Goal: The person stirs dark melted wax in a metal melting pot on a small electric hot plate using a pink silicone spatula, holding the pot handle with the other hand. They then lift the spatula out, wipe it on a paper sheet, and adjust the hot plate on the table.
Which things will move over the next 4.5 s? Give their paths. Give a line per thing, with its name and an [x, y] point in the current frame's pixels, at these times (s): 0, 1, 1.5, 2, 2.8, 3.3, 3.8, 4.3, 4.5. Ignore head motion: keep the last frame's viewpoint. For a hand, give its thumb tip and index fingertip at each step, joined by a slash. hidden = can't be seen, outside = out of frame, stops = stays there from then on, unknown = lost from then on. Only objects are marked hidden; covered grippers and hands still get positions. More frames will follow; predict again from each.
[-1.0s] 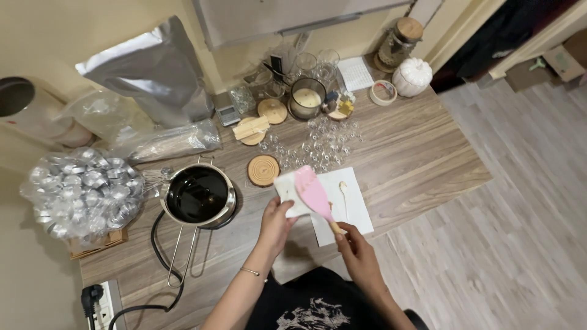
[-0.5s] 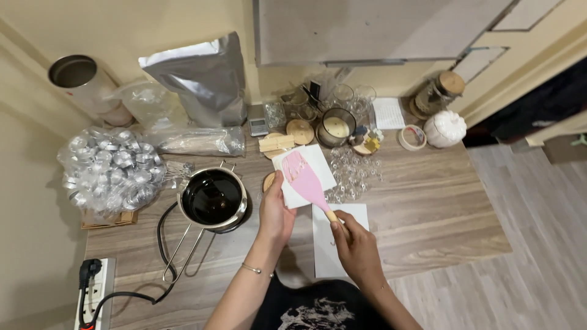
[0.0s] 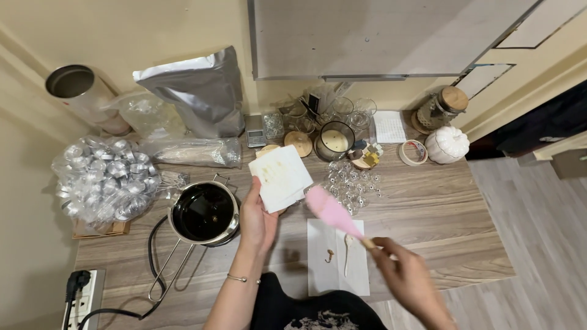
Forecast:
pink silicone spatula with wooden handle: [349, 225] [326, 229] [317, 209] [331, 220] [360, 204] [345, 226] [329, 247] [300, 265] [295, 262]
small folded white paper towel: [281, 178] [290, 182] [303, 178] [289, 189] [282, 188] [286, 190] [282, 234] [281, 239] [281, 239]
left hand: [255, 179]/[274, 170] [259, 175]/[281, 168] [271, 180]/[290, 173] [262, 191]/[280, 184] [257, 193]/[278, 185] [263, 194]/[281, 191] [272, 240]/[279, 237] [269, 253]/[270, 253] [264, 252]/[266, 253]
right hand: [375, 252]/[374, 242] [350, 244]/[340, 266] [331, 230]/[331, 216] [349, 240]/[347, 225] [367, 229]/[370, 220] [359, 244]/[361, 238] [337, 265]/[339, 257] [308, 280]/[309, 270] [303, 276]/[305, 265]

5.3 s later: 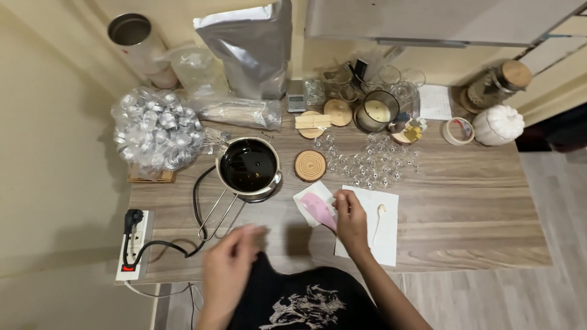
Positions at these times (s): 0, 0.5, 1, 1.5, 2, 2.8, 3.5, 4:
left hand: [250, 233]/[255, 227] [227, 249]/[227, 250] [264, 212]/[249, 195] [259, 212]/[248, 195] [252, 211]/[238, 192] [247, 208]/[231, 191] stops
right hand: [340, 196]/[334, 198] [307, 220]/[316, 213] [281, 215]/[306, 181] [277, 219]/[296, 179] [271, 216]/[292, 174] [268, 211]/[286, 171] [262, 212]/[284, 172] [262, 212]/[284, 173]

